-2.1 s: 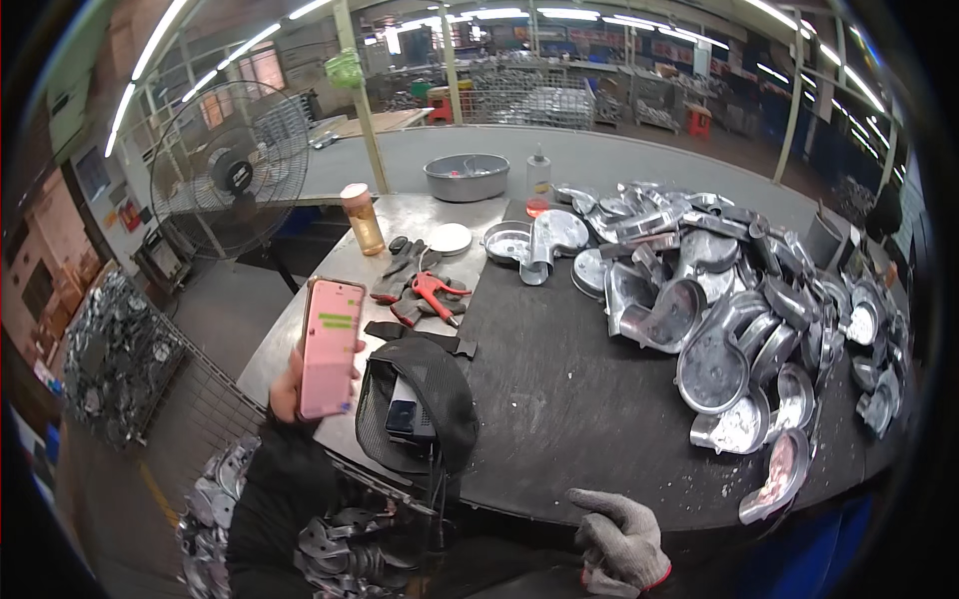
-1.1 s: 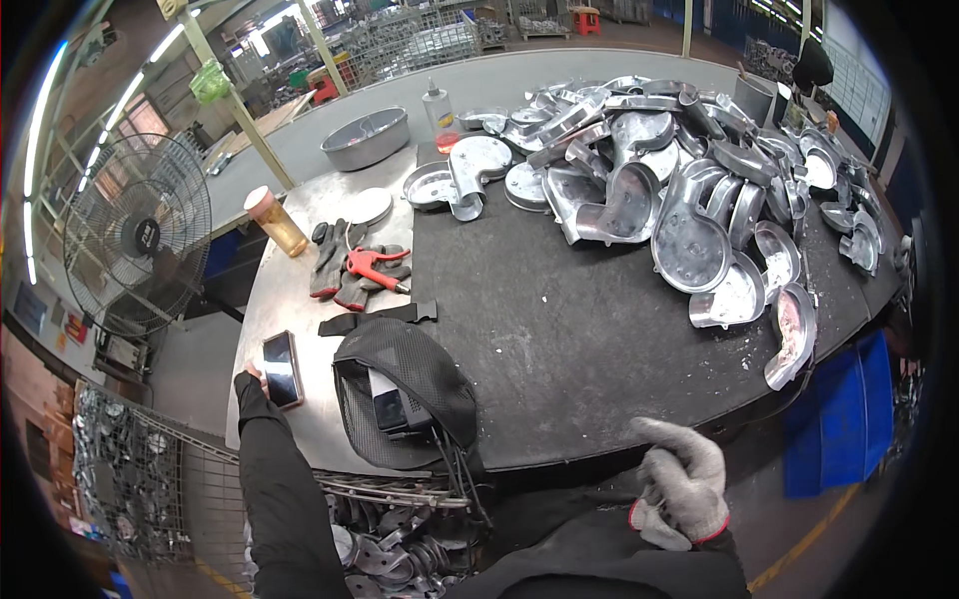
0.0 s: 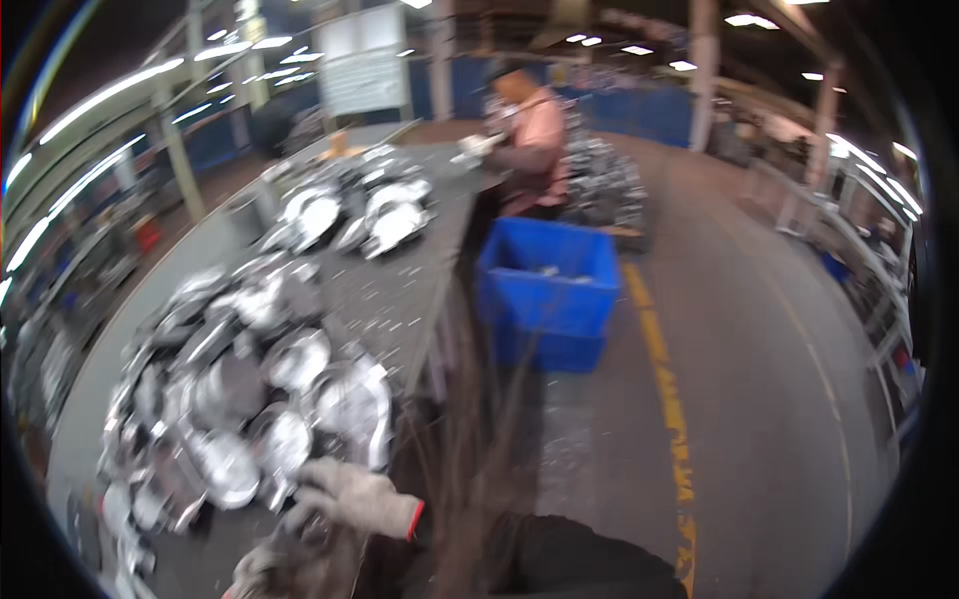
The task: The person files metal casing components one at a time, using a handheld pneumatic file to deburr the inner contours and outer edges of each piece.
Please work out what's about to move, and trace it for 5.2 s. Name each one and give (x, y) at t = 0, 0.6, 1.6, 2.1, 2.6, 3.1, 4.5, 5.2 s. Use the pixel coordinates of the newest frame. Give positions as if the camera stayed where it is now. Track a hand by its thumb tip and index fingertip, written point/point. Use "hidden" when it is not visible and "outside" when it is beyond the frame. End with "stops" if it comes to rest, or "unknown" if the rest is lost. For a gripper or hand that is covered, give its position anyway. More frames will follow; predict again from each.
silver metal casing: (357, 407) (357, 407) (357, 407) (357, 407) (357, 407) (362, 406) (299, 584) (307, 584)
blue-handled pneumatic file: (350, 347) (350, 347) (350, 347) (350, 347) (350, 347) (363, 348) (421, 575) (429, 574)
left hand: (390, 558)/(381, 538) (460, 505)/(448, 495) (514, 510)/(535, 493) (289, 538)/(314, 463) (342, 539)/(369, 528) (359, 422)/(354, 395) outside outside
right hand: (310, 505)/(309, 483) (470, 514)/(471, 498) (452, 538)/(453, 517) (433, 559)/(426, 555) (404, 556)/(400, 554) (407, 385)/(394, 353) (487, 567)/(455, 548) (497, 567)/(470, 562)

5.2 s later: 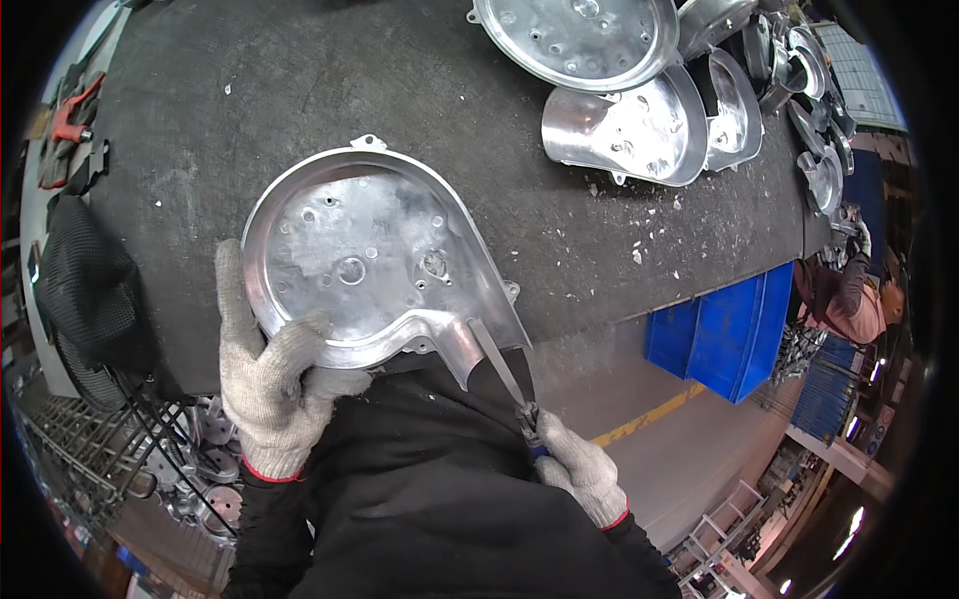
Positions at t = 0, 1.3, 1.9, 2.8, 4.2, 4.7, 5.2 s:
silver metal casing: (372, 264) (381, 264) (381, 274) (379, 275) (386, 274) (389, 271) (368, 274)
blue-handled pneumatic file: (535, 434) (552, 424) (545, 430) (529, 421) (517, 377) (486, 388) (452, 368)
left hand: (367, 365)/(323, 324) (375, 380)/(314, 331) (377, 385)/(321, 339) (378, 387)/(316, 340) (384, 381)/(325, 333) (380, 387)/(328, 316) (373, 375)/(272, 253)
right hand: (543, 459)/(531, 418) (577, 467)/(561, 403) (551, 474)/(550, 395) (531, 458)/(544, 373) (536, 416)/(544, 326) (519, 435)/(507, 342) (502, 414)/(478, 322)

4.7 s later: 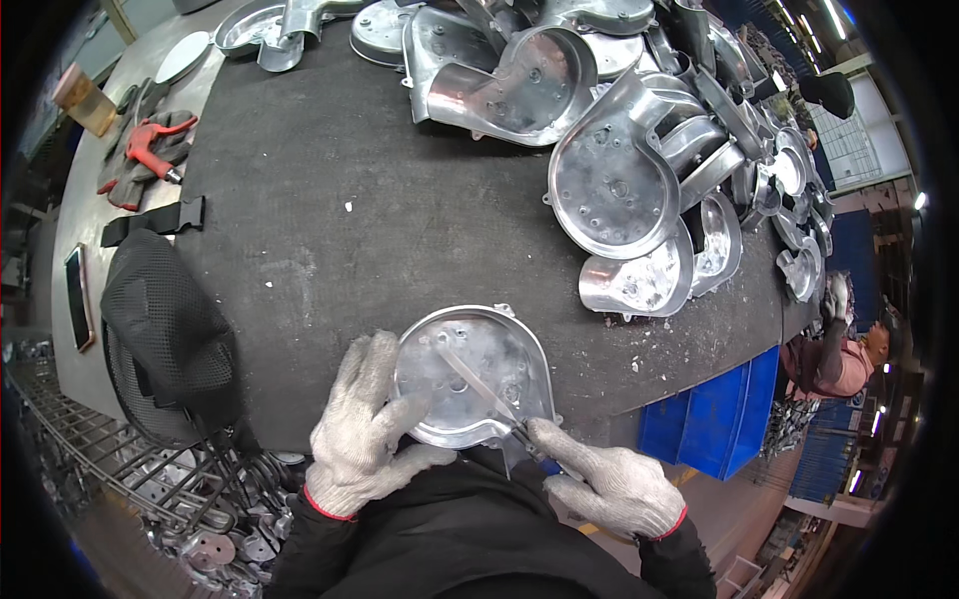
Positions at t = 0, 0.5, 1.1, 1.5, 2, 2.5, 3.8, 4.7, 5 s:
silver metal casing: (472, 379) (465, 379) (467, 375) (467, 374) (466, 374) (465, 374) (443, 304) (424, 309) (414, 316)
blue-handled pneumatic file: (542, 452) (523, 438) (541, 457) (544, 455) (523, 433) (545, 447) (546, 472) (544, 414) (515, 464)
left hand: (449, 459)/(421, 405) (443, 450)/(390, 357) (436, 440)/(385, 354) (439, 446)/(387, 352) (438, 441)/(385, 349) (436, 441)/(380, 349) (408, 324)/(398, 266) (376, 322)/(349, 265) (383, 338)/(364, 283)
right hand: (551, 490)/(540, 429) (538, 477)/(521, 415) (558, 489)/(541, 433) (567, 483)/(541, 427) (540, 462)/(515, 405) (574, 474)/(538, 428) (542, 509)/(547, 423) (549, 458)/(535, 394) (547, 488)/(499, 409)

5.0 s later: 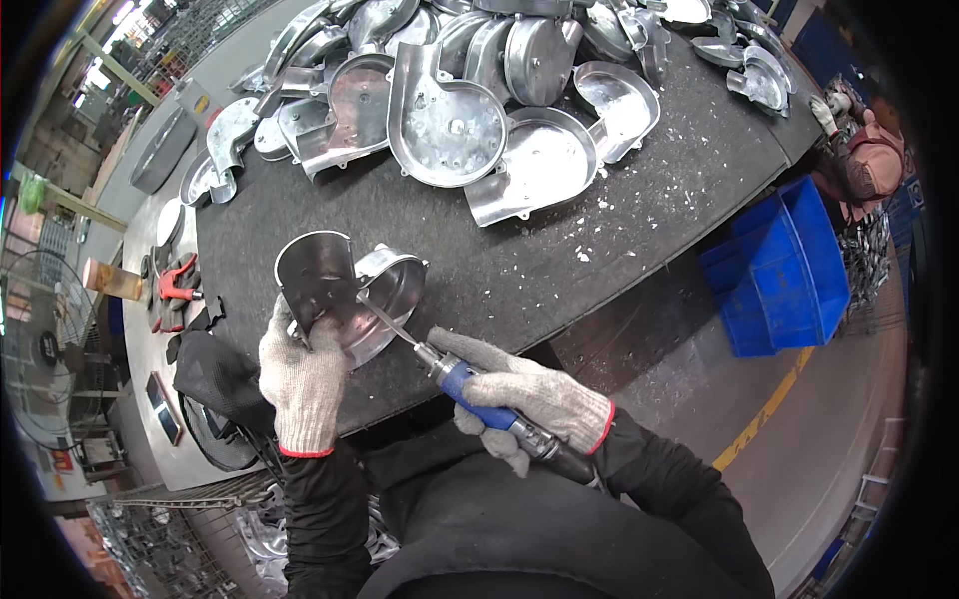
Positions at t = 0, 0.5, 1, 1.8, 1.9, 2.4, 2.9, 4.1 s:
silver metal casing: (348, 298) (348, 292) (338, 314) (332, 312) (335, 313) (331, 315) (354, 302) (341, 337)
blue-handled pneumatic file: (462, 383) (468, 330) (462, 376) (477, 342) (461, 356) (455, 394) (476, 329) (501, 391)
left hand: (325, 318)/(308, 291) (319, 316)/(300, 281) (322, 331)/(296, 314) (320, 331)/(298, 318) (321, 333)/(301, 317) (326, 337)/(301, 320) (325, 327)/(302, 301) (297, 347)/(284, 297)
right hand: (474, 391)/(448, 345) (493, 371)/(442, 318) (462, 359)/(444, 339) (490, 386)/(445, 325) (481, 389)/(444, 319) (469, 373)/(435, 366) (510, 372)/(447, 317) (504, 441)/(485, 344)

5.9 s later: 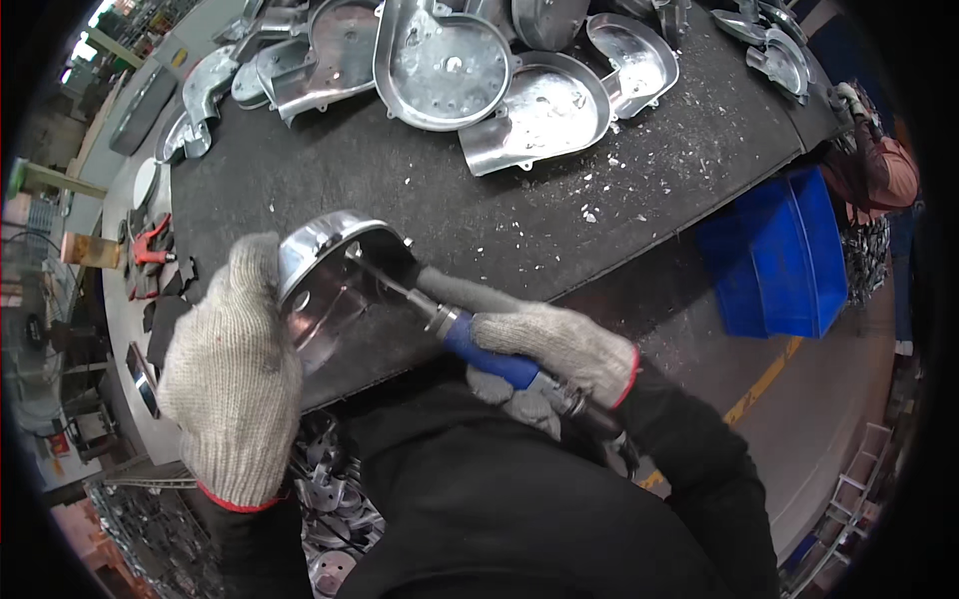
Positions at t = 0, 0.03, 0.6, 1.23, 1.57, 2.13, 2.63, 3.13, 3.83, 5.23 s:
silver metal casing: (336, 285) (365, 264) (366, 249) (351, 251) (328, 269) (329, 270) (335, 283) (302, 340) (300, 359) (305, 335)
blue-handled pneumatic file: (470, 338) (478, 331) (479, 275) (505, 288) (468, 339) (473, 334) (478, 352) (613, 340) (564, 363) (440, 353)
left hand: (305, 279)/(299, 221) (306, 281)/(300, 222) (320, 272)/(292, 196) (298, 256)/(278, 194) (272, 261)/(263, 208) (267, 262)/(259, 210) (256, 322)/(266, 246) (261, 350)/(235, 304) (238, 377)/(209, 354) (253, 389)/(244, 310)
right hand: (496, 314)/(452, 278) (497, 308)/(451, 287) (510, 338)/(461, 261) (531, 342)/(473, 272) (488, 366)/(468, 294) (492, 381)/(470, 283) (488, 367)/(465, 315) (594, 410)/(606, 299) (553, 417)/(561, 306) (456, 392)/(421, 311)

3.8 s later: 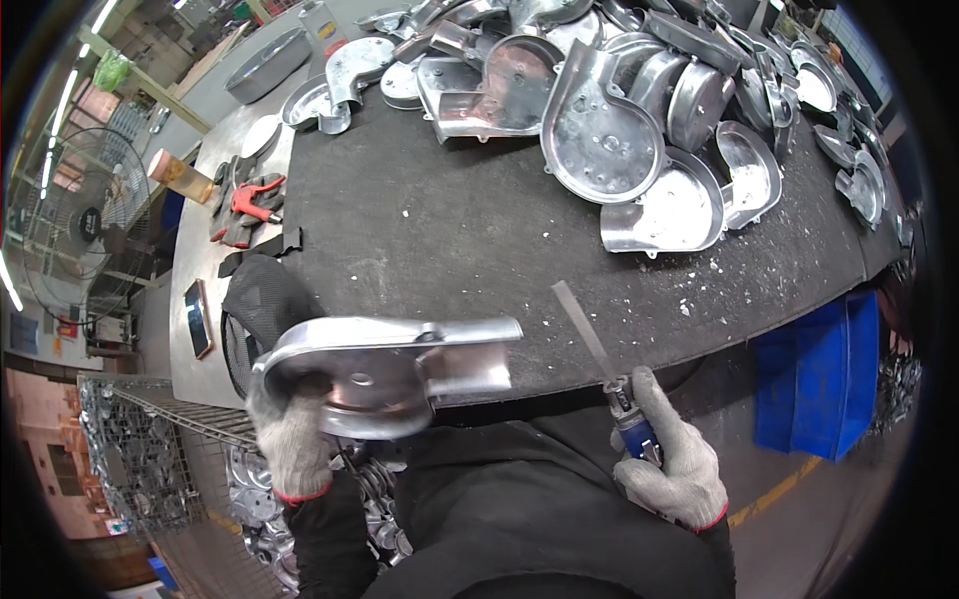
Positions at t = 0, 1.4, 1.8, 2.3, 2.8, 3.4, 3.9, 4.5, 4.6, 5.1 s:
silver metal casing: (381, 374) (409, 359) (408, 363) (394, 416) (414, 432) (425, 436) (423, 435) (420, 432) stops
blue-handled pneumatic file: (634, 428) (532, 402) (526, 400) (600, 449) (574, 437) (574, 442) (574, 437) (568, 446) (559, 461) (560, 465)
left hand: (311, 377)/(282, 346) (341, 398)/(358, 322) (343, 403)/(354, 331) (366, 467)/(335, 448) (376, 477)/(354, 453) (386, 481)/(352, 457) (383, 477)/(353, 453) (380, 477)/(353, 454) stops
right hand: (615, 473)/(640, 378) (539, 439)/(521, 359) (541, 428)/(518, 358) (593, 486)/(591, 410) (580, 446)/(567, 399) (575, 458)/(563, 406) (579, 445)/(565, 399) (573, 471)/(557, 412) (567, 472)/(550, 409) (565, 456)/(536, 429)

